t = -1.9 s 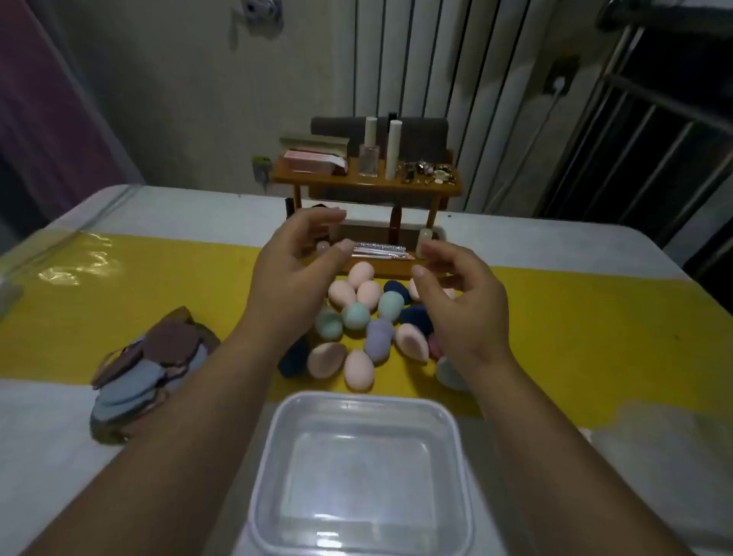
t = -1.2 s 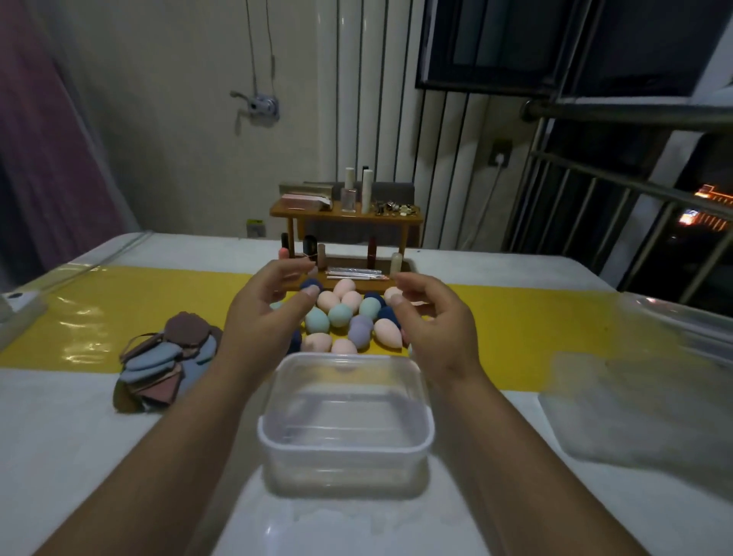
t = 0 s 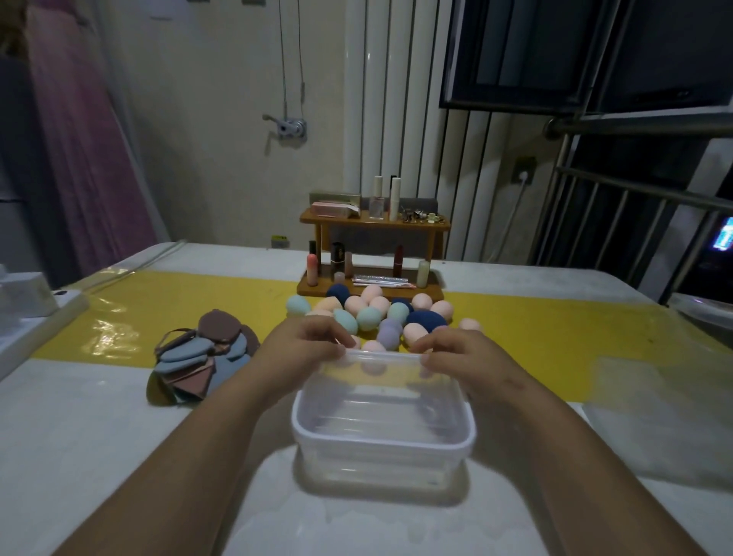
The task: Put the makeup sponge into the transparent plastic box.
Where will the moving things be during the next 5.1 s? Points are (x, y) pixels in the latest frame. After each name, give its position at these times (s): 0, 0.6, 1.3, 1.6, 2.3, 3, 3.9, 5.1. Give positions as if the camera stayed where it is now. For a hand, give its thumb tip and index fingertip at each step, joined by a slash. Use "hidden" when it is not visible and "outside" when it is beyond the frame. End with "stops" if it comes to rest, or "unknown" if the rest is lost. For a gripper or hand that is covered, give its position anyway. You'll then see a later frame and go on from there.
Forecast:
transparent plastic box with hinged lid: (383, 413) (378, 400) (377, 376) (374, 342) (376, 332) (384, 337) (389, 358) (371, 364)
left hand: (347, 349)/(358, 347) (353, 409)/(376, 361) (360, 379)/(367, 339) (360, 345)/(359, 310) (355, 321)/(336, 287) (358, 312)/(339, 295) (345, 329)/(330, 297) (315, 336)/(328, 296)
right hand: (419, 359)/(406, 353) (405, 394)/(389, 356) (411, 372)/(396, 341) (414, 340)/(409, 298) (430, 309)/(421, 274) (439, 299)/(431, 295) (473, 283)/(455, 289) (416, 339)/(416, 311)

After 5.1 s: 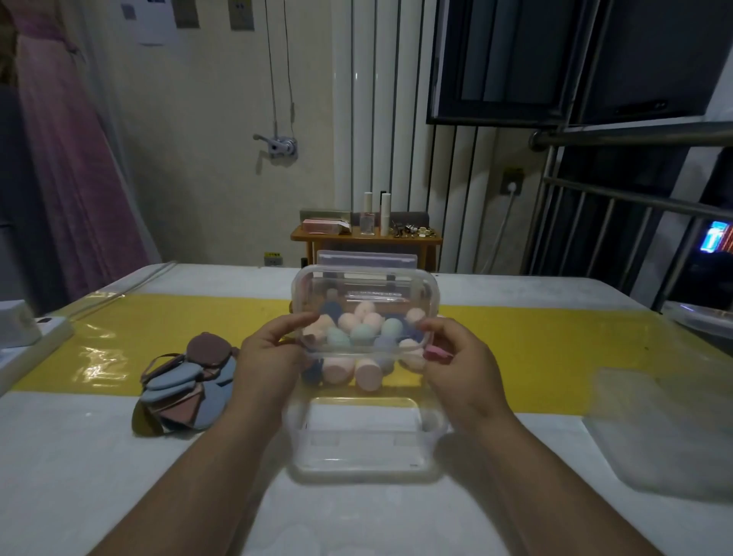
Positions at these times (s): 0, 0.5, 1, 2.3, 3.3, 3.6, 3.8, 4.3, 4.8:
mint green makeup sponge: (449, 371) (449, 371) (444, 373) (310, 398) stops
hot pink makeup sponge: (438, 354) (438, 354) (438, 354) (438, 354) (438, 354) (440, 356) (444, 342) (367, 353) (350, 382)
right hand: (411, 356)/(410, 328) (469, 345)/(459, 331) (443, 375)/(441, 352) (330, 389)/(314, 382) (441, 334)/(428, 328) (442, 346)/(441, 336) (446, 330)/(450, 327) (372, 350)/(380, 336) (359, 376)/(368, 371)

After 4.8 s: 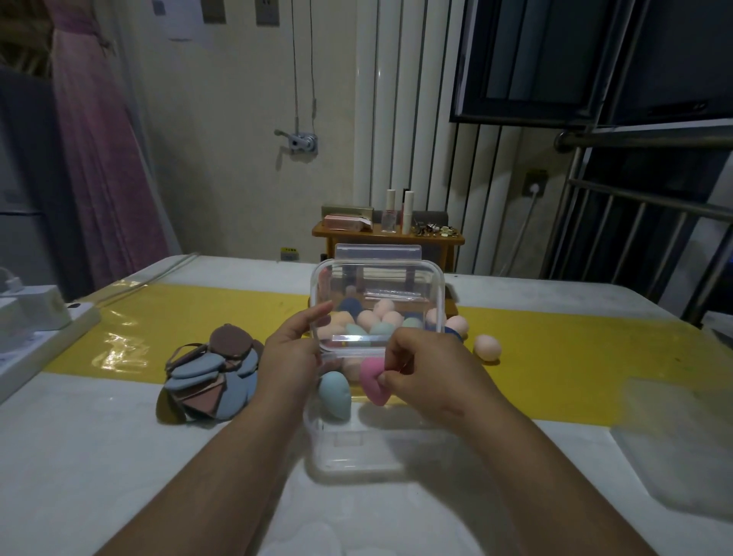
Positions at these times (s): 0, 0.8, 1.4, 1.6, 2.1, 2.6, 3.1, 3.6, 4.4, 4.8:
hot pink makeup sponge: (374, 381) (365, 394) stops
pale peach makeup sponge: (434, 359) (434, 359) (434, 359) (434, 359) (445, 346) (456, 333) (411, 355) (399, 389) stops
right hand: (381, 375)/(391, 370) (376, 381)/(361, 373) (437, 324)/(430, 326) (453, 328)/(443, 323) (428, 356)/(431, 358) (453, 335)/(452, 309) (414, 351)/(417, 335) (399, 376)/(401, 370) (401, 366)/(393, 364) (441, 343)/(427, 342)

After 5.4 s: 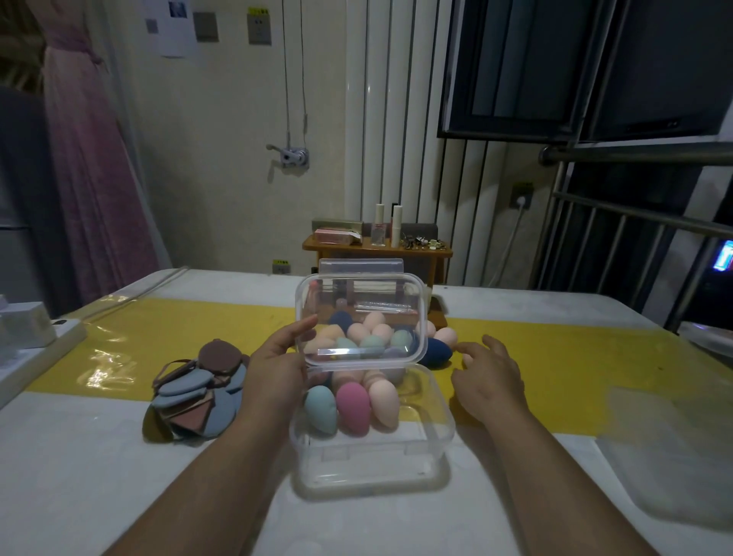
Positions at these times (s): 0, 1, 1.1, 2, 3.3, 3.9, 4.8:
pale peach makeup sponge: hidden (429, 341) (421, 359) (410, 397) stops
navy blue makeup sponge: (434, 353) (434, 353) (434, 353) (434, 353) (434, 353) (434, 353) (439, 370)
right hand: (466, 371)/(457, 339) (428, 344)/(436, 334) (418, 364)/(423, 343) (409, 382)/(407, 373) (412, 400)/(407, 381) (446, 354)/(430, 346) (430, 378)/(435, 364)

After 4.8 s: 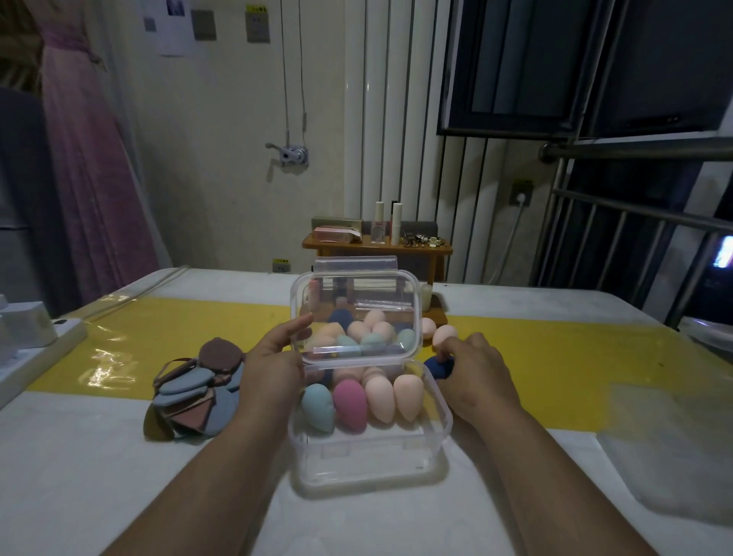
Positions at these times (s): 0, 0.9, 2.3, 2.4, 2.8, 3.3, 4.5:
navy blue makeup sponge: (439, 367) (439, 341) (319, 423) stops
left hand: (317, 366)/(315, 315) (303, 364)/(316, 317) (299, 367)/(318, 319) (301, 365)/(319, 320) (299, 365)/(319, 318) (304, 361)/(320, 317) (295, 363)/(309, 317)
right hand: (430, 376)/(436, 361) (435, 332)/(437, 329) (317, 424)/(324, 401) (322, 426)/(322, 399) (320, 424)/(322, 394) (333, 412)/(327, 397) (431, 369)/(436, 326)

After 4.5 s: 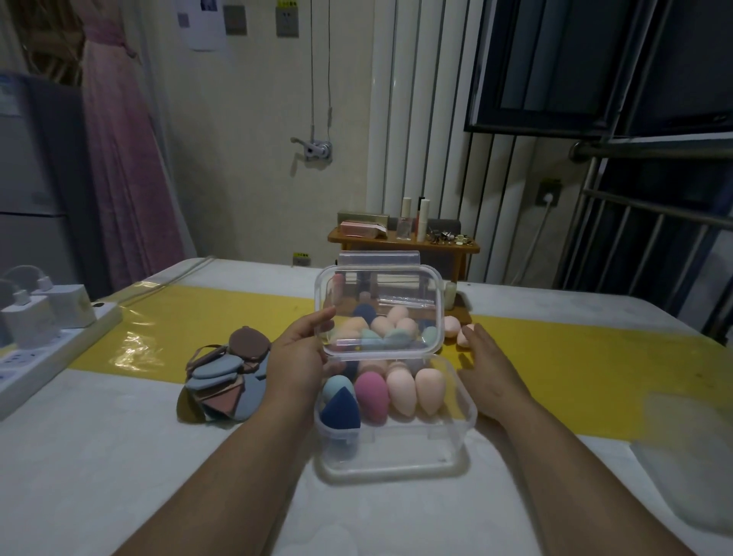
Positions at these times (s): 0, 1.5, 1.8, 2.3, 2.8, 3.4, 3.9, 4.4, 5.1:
pale peach makeup sponge: (466, 336) (439, 324) (395, 401) (379, 415) stops
pale peach makeup sponge: (450, 327) (450, 327) (450, 327) (450, 327) (450, 327) (450, 327) (450, 327) (460, 331) (478, 349)
right hand: (456, 368)/(461, 325) (440, 319)/(451, 305) (396, 385)/(386, 378) (380, 412)/(384, 397) (383, 415)/(384, 399) (390, 378)/(378, 377) (457, 330)/(448, 330) (447, 360)/(448, 323) (486, 355)/(485, 357)

